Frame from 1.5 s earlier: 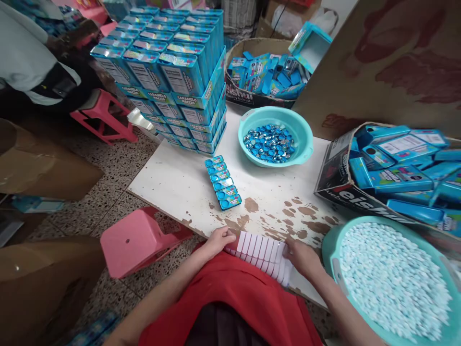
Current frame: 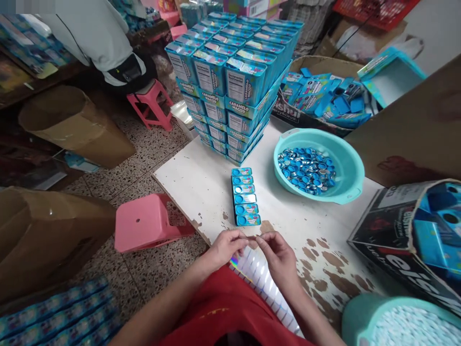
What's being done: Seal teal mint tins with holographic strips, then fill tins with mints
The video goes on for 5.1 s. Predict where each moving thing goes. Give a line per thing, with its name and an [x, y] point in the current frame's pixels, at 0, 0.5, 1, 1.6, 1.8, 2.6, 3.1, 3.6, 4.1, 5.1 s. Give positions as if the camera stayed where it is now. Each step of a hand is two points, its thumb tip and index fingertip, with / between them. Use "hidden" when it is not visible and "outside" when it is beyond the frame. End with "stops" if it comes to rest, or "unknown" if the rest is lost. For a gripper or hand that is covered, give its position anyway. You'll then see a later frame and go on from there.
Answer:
holographic sticker sheet: [265, 286] [265, 286] [265, 286] [264, 277] [263, 276] [259, 280] [265, 281] [265, 281] [265, 281] [256, 283]
holographic sealing strip: [249, 237] [244, 219] [245, 218] stops
holographic sealing strip: hidden hidden hidden hidden hidden [240, 256] [243, 221] [243, 208] [247, 204] [247, 204]
left hand: [249, 240]/[249, 245] [235, 220]/[236, 216] [238, 225]/[236, 216] [240, 243]/[242, 246] [240, 242]/[242, 245] [239, 238]/[241, 239] [236, 226]/[238, 227] [232, 206]/[231, 204] [231, 222]/[229, 217] [234, 260]/[238, 231]
right hand: [258, 235]/[259, 239] [252, 217]/[253, 220] [251, 214]/[260, 213] [250, 249]/[248, 246] [246, 248]/[244, 243] [244, 253]/[246, 258] [246, 221]/[249, 223] [249, 205]/[257, 203] [264, 219]/[265, 217] [284, 297]/[285, 294]

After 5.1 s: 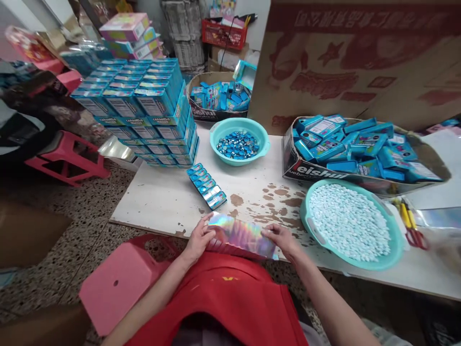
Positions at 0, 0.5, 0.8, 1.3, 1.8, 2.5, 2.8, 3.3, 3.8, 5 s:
holographic sticker sheet: [241, 236] [237, 219] [240, 217] [244, 239] [257, 226] [257, 224] [257, 225] [254, 228] [249, 229] [246, 231]
left hand: [218, 230]/[213, 213] [216, 199]/[212, 200] [218, 192]/[213, 193] [215, 233]/[211, 234] [233, 212]/[234, 206] [275, 213]/[272, 220] [260, 212]/[256, 217] [256, 214]/[249, 216] [244, 209]/[239, 216] [225, 216]/[222, 224]
right hand: [260, 230]/[263, 230] [267, 193]/[271, 194] [270, 179]/[269, 180] [272, 218]/[275, 218] [285, 210]/[284, 213] [282, 211]/[281, 215] [281, 209]/[282, 215] [263, 208]/[264, 213] [253, 209]/[252, 206] [247, 212]/[249, 218]

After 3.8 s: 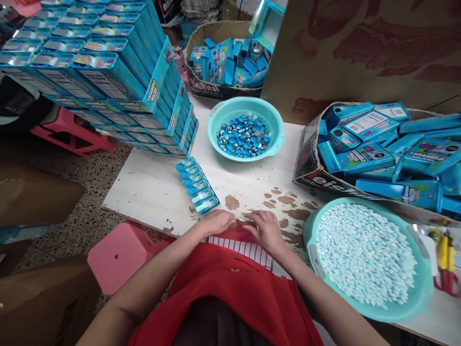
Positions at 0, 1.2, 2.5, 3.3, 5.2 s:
holographic sticker sheet: [238, 245] [235, 248] [245, 242] [244, 242] [222, 237]
left hand: [235, 221]/[230, 227] [212, 228]/[209, 234] [242, 218]/[236, 224] [271, 221]/[267, 229] unknown
right hand: [246, 223]/[246, 219] [237, 228]/[240, 233] [275, 226]/[270, 227] [280, 235]/[271, 220] [195, 183]/[202, 181]

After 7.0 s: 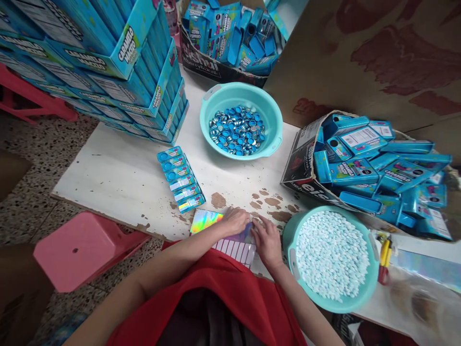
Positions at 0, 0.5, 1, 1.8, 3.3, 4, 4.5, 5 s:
holographic sticker sheet: [227, 241] [229, 242] [218, 240] [218, 240] [224, 239] [208, 237] [208, 237] [225, 237]
holographic sealing strip: hidden [251, 237] [202, 203] [178, 176] stops
holographic sealing strip: hidden hidden hidden hidden [252, 225] [167, 170] [173, 168] [174, 164]
left hand: [249, 220]/[247, 224] [253, 217]/[254, 219] [192, 206]/[197, 204] [167, 195]/[173, 185] [249, 225]/[253, 220] [156, 174]/[157, 170] [166, 175]/[171, 173] [230, 229]/[232, 225]
right hand: [254, 229]/[252, 220] [260, 236]/[261, 240] [206, 197]/[210, 200] [180, 168]/[186, 165] [257, 225]/[263, 230] [174, 165]/[175, 168] [176, 160]/[181, 156] [250, 229]/[257, 221]

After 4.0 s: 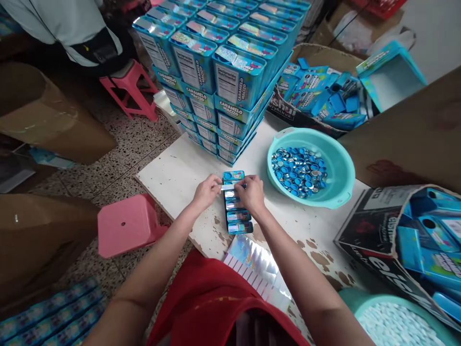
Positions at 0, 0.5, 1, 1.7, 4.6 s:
holographic sticker sheet: [257, 271] [257, 271] [267, 276] [268, 276] [252, 261]
small tray of teal mint tins: [237, 203] [237, 203] [237, 203] [237, 203] [176, 155]
left hand: [221, 188]/[222, 185] [228, 191]/[229, 189] [274, 269]/[274, 265] [275, 253]/[273, 258] [174, 152]/[169, 149]
right hand: [238, 185]/[238, 188] [239, 180]/[244, 177] [290, 278]/[298, 272] [288, 285]/[286, 285] [197, 189]/[197, 184]

